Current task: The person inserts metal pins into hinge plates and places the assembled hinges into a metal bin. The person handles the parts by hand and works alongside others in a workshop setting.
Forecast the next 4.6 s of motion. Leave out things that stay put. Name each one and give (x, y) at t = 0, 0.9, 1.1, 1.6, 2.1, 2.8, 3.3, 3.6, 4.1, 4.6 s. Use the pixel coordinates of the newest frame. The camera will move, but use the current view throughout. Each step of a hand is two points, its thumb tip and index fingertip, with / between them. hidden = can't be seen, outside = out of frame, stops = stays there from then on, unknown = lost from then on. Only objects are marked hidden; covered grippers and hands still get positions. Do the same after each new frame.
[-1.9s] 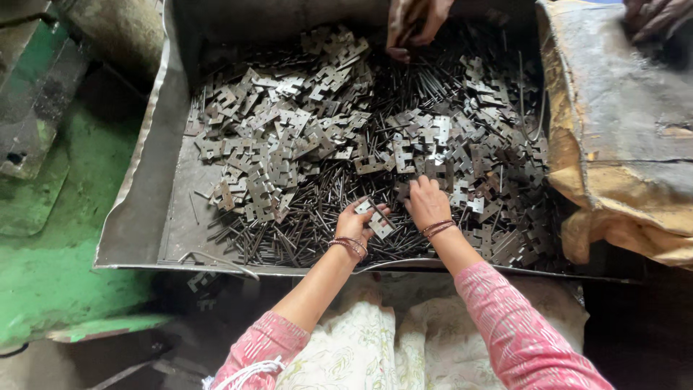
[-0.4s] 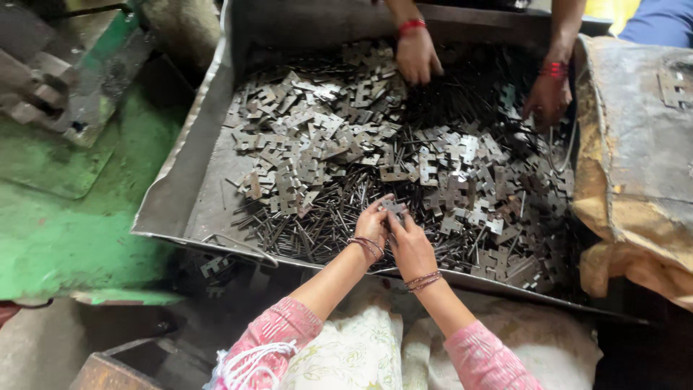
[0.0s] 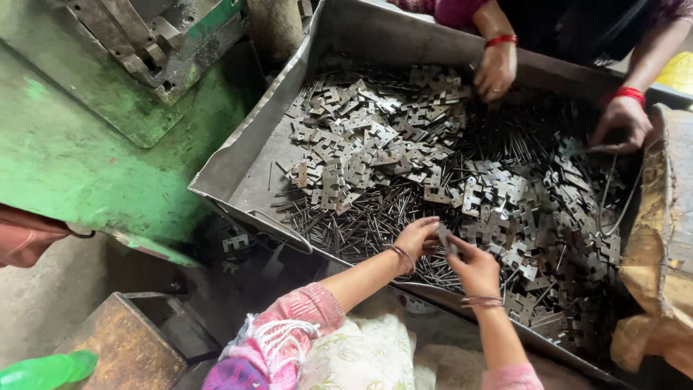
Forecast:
notched metal hinge plate: (445, 238) (688, 254) outside outside outside outside hidden hidden hidden hidden
notched metal hinge plate: (448, 243) outside outside outside outside outside hidden hidden hidden hidden
notched metal hinge plate: hidden (341, 176) (384, 182) hidden hidden hidden hidden (433, 232) (417, 213) (432, 227)
left hand: (433, 224)/(438, 219) (351, 194)/(344, 171) (375, 188)/(381, 183) (412, 233)/(412, 226) (448, 229)/(463, 217) (439, 241)/(445, 237) (435, 245)/(433, 242) (435, 239)/(438, 232) (423, 224)/(418, 215) (433, 235)/(437, 228)

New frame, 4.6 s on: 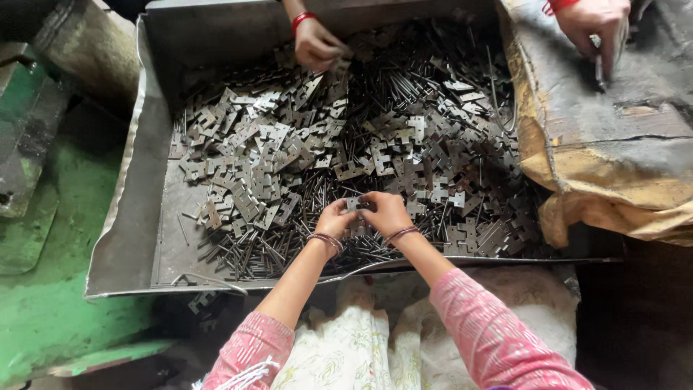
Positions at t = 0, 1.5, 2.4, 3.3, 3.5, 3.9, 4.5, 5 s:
notched metal hinge plate: (352, 205) (346, 225) (352, 212) (624, 85) (628, 89) (634, 95) (644, 105) (644, 105)
notched metal hinge plate: (366, 204) (349, 222) (356, 216) (627, 87) (631, 91) (638, 97) (649, 107) (649, 107)
notched metal hinge plate: hidden hidden hidden hidden hidden (267, 176) (329, 185) (350, 188)
left hand: (355, 212)/(357, 202) (353, 205)/(358, 207) (357, 213)/(356, 205) (368, 221)/(371, 216) (328, 204)/(331, 201) (272, 184)/(258, 172) (327, 199)/(335, 191) (363, 200)/(368, 189)
right hand: (364, 209)/(364, 197) (375, 222)/(361, 209) (354, 232)/(364, 204) (575, 112)/(588, 80) unknown

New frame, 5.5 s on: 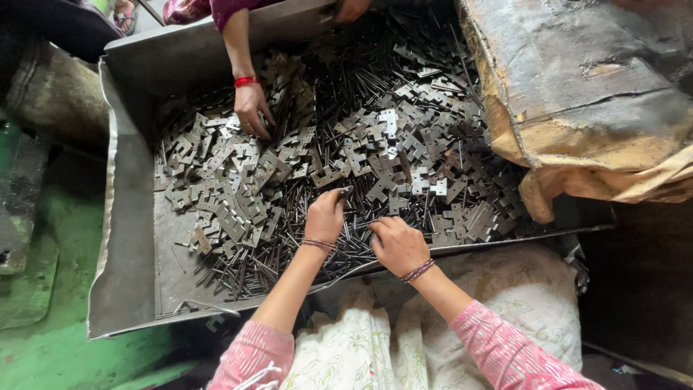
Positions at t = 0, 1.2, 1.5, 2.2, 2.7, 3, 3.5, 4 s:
notched metal hinge plate: (344, 193) (332, 209) (332, 210) (337, 215) (330, 213) (332, 207) (331, 204) (392, 155)
notched metal hinge plate: hidden (386, 189) (380, 207) (369, 205) (337, 213) (338, 212) (335, 206) (395, 160)
left hand: (340, 203)/(342, 196) (340, 212)/(337, 207) (337, 208)/(336, 207) (323, 202)/(336, 204) (320, 201)/(335, 203) (334, 209)/(339, 205) (340, 211)/(339, 204) (333, 200)/(344, 195)
right hand: (373, 237)/(372, 227) (394, 193)/(391, 173) (393, 216)/(380, 198) (375, 214)/(378, 204) (340, 228)/(339, 215) (341, 227)/(341, 213) (337, 228)/(341, 200) (406, 167)/(406, 140)

